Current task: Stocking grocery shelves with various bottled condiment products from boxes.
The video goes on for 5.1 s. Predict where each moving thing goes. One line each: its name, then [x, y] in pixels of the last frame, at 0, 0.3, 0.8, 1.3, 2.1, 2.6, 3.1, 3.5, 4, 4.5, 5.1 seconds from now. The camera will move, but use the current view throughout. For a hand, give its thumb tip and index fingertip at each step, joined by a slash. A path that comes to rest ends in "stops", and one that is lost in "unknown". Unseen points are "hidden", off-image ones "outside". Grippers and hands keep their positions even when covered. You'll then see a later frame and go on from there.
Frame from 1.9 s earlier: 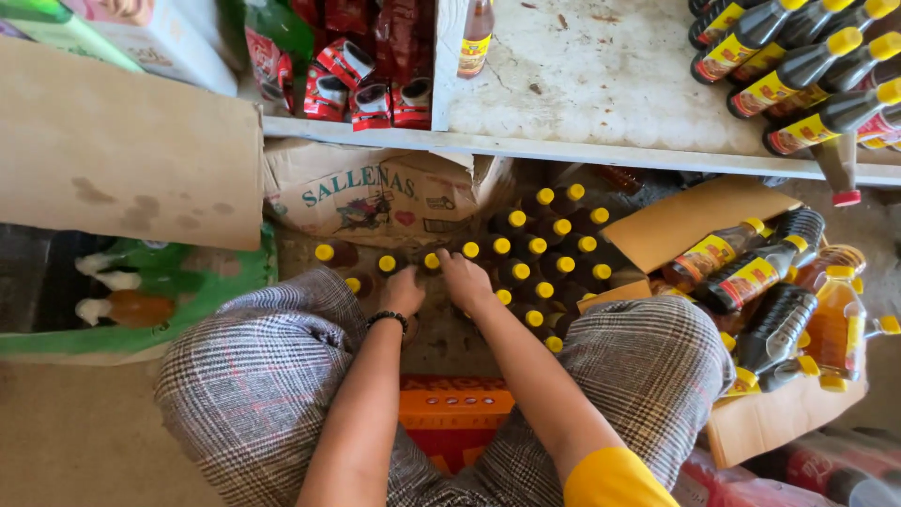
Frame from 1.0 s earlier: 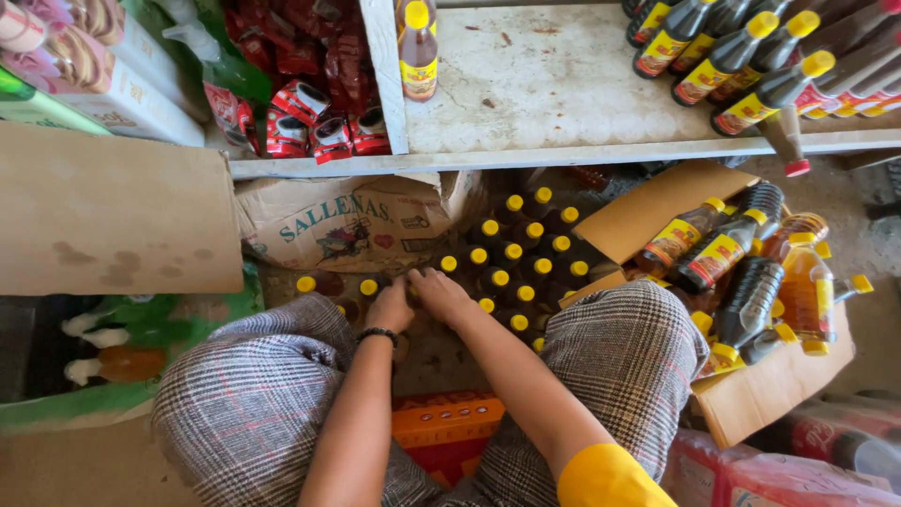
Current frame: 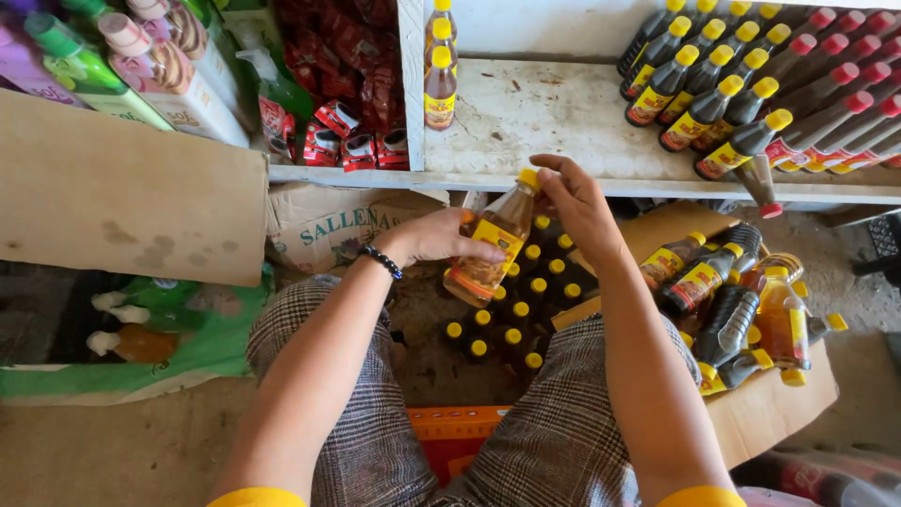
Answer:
amber sauce bottle with yellow cap: [493, 242] [506, 226] [516, 246] [509, 246] [503, 241] [488, 175] [471, 142] [464, 145] [452, 139] [452, 145] [450, 133]
left hand: [499, 261]/[499, 243] [513, 214]/[516, 235] [524, 234]/[523, 252] [520, 239]/[515, 254] [510, 237]/[508, 246] [495, 210]/[482, 173] [473, 171]/[481, 153] [470, 160]/[474, 134] [460, 139]/[460, 130] [457, 166]/[459, 162] [457, 157]/[451, 148]
right hand: [544, 172]/[530, 161] [542, 171]/[532, 167] [546, 176]/[536, 188] [535, 180]/[530, 190] [534, 179]/[525, 183] [497, 159]/[506, 131] [476, 138]/[487, 111] [470, 140]/[478, 116] [461, 137]/[459, 101] [467, 162]/[462, 155] [462, 157]/[459, 144]

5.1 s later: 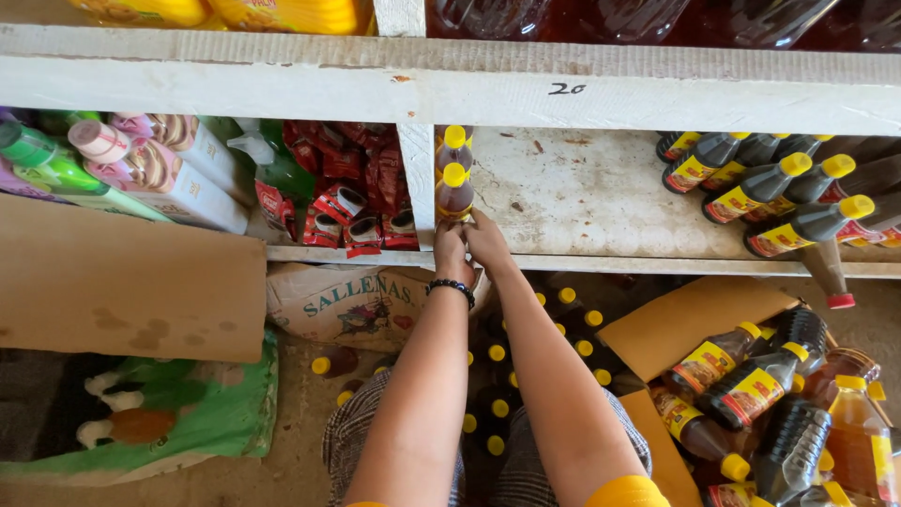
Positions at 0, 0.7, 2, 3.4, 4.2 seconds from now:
amber sauce bottle with yellow cap: [453, 196] [453, 192] [441, 172] stops
amber sauce bottle with yellow cap: [351, 394] [351, 394] [351, 394] [330, 398] [436, 253]
left hand: [461, 224]/[454, 211] [460, 219]/[458, 202] [303, 360]/[291, 355] [317, 386]/[313, 385] [432, 253]/[437, 237]
right hand: [465, 226]/[464, 209] [464, 223]/[466, 198] [416, 366]/[413, 354] [328, 394]/[325, 372] [430, 252]/[443, 234]

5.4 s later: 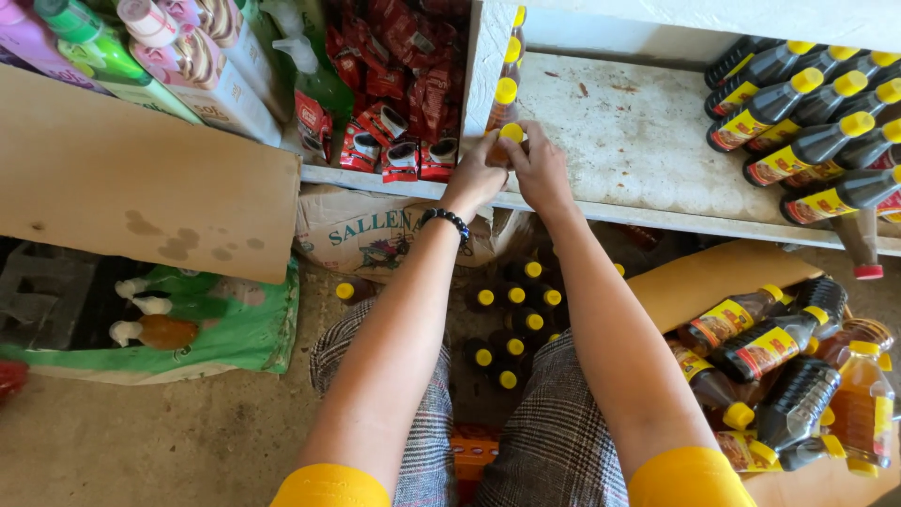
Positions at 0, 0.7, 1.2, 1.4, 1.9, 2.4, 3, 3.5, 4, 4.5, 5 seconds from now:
amber sauce bottle with yellow cap: [355, 292] [355, 292] [355, 292] [355, 292] [355, 292] [355, 292] [359, 286] [370, 258] [524, 225] [559, 162] [537, 168]
left hand: [502, 171]/[505, 129] [505, 185]/[486, 126] [501, 191]/[482, 134] [483, 202]/[477, 182] [401, 243]/[396, 226] [333, 282]/[330, 284] [360, 296]/[353, 285] [366, 255]/[356, 254] [528, 217]/[528, 204] [561, 173]/[554, 144] [535, 179]/[533, 151]
right hand: [505, 139]/[514, 127] [503, 143]/[515, 128] [500, 159]/[518, 126] [514, 183]/[518, 154] [450, 252]/[439, 242] [378, 292]/[374, 275] [364, 304]/[359, 277] [365, 276]/[373, 240] [535, 221]/[535, 185] [565, 168]/[567, 130] [551, 167]/[545, 130]

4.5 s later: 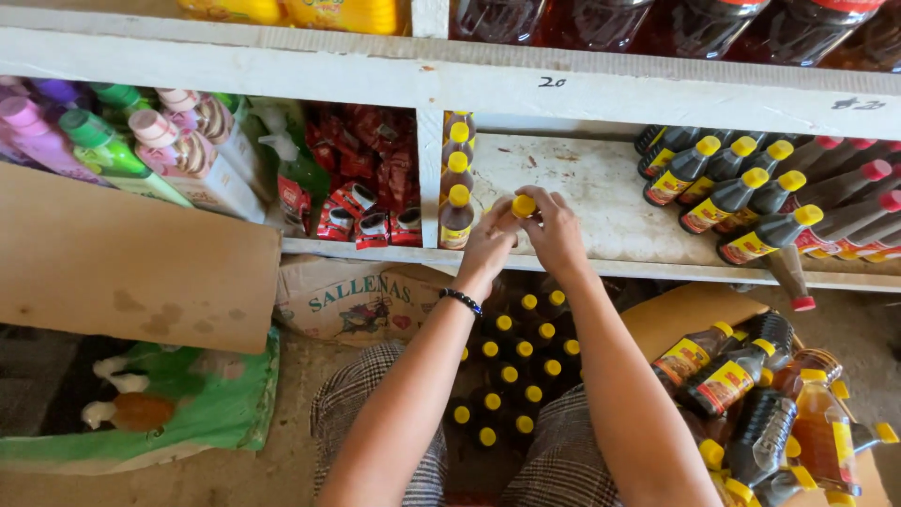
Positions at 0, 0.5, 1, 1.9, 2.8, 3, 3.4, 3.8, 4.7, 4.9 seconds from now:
amber sauce bottle with yellow cap: [517, 218] [500, 223] [492, 222] [495, 196] [506, 181] [489, 162] stops
left hand: [521, 226]/[513, 201] [502, 231]/[498, 207] [490, 243]/[494, 228] [476, 221]/[485, 227] [484, 208]/[491, 204] [484, 215]/[494, 218] [476, 251]/[469, 263] [407, 317]/[400, 320] [442, 373]/[442, 366] [440, 351]/[441, 344]
right hand: [524, 221]/[522, 191] [513, 221]/[504, 191] [497, 250]/[507, 224] [484, 230]/[484, 223] [486, 216]/[489, 200] [491, 223]/[490, 206] [484, 257]/[481, 254] [441, 331]/[429, 323] [469, 359]/[459, 344] [471, 348]/[468, 335]

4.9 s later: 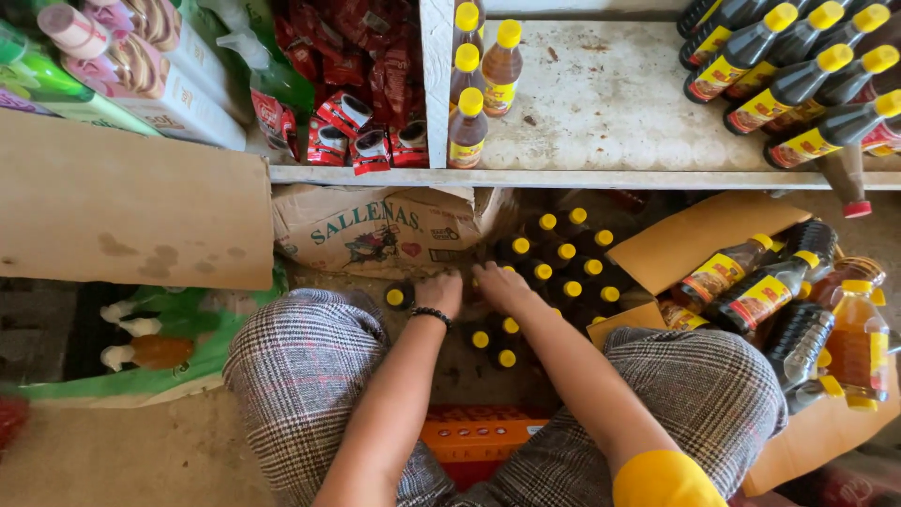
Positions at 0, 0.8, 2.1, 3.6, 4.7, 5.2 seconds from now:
amber sauce bottle with yellow cap: [472, 287] [520, 130] [499, 127] [520, 73] stops
left hand: [451, 291]/[452, 283] [512, 163]/[519, 143] [489, 158]/[499, 159] [518, 188]/[513, 193] [496, 284]/[490, 270] [498, 291]/[493, 262]
right hand: [484, 287]/[479, 273] [520, 118]/[539, 111] [497, 169]/[491, 164] [526, 194]/[518, 183] [537, 282]/[530, 261] [518, 286]/[514, 254]

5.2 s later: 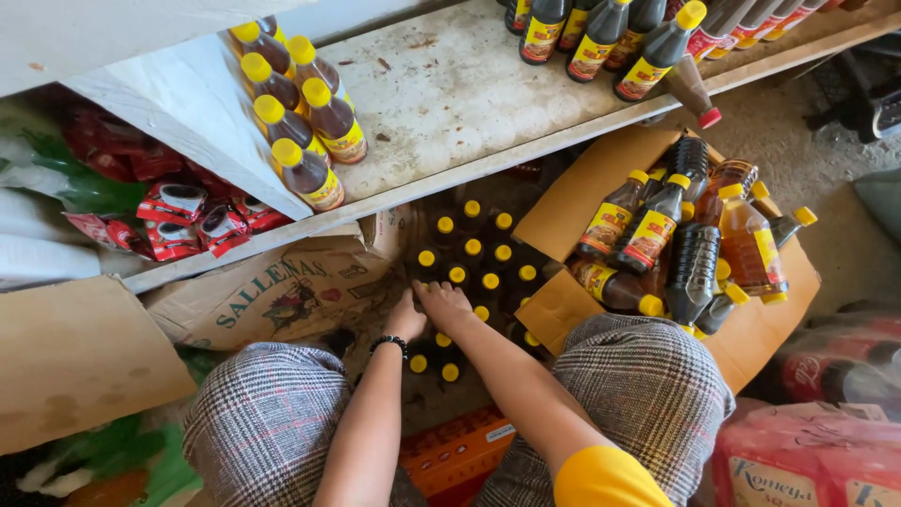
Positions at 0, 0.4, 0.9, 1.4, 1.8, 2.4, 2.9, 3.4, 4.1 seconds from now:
amber sauce bottle with yellow cap: [424, 296] [406, 302] [374, 251] [333, 181] [330, 188] [338, 170] [341, 168] [337, 152] [326, 142]
left hand: [421, 314]/[409, 287] [412, 312]/[400, 290] [371, 218]/[385, 219] [344, 175]/[337, 139] [349, 183]/[339, 148] [372, 191]/[375, 181] [348, 183]/[370, 186] [354, 180]/[368, 173] [356, 174]/[357, 161]
right hand: [430, 307]/[417, 277] [419, 306]/[408, 288] [384, 223]/[393, 192] [350, 156]/[360, 136] [345, 165]/[355, 145] [371, 177]/[374, 150] [364, 189]/[363, 197] [361, 186]/[357, 180] [355, 177]/[346, 160]

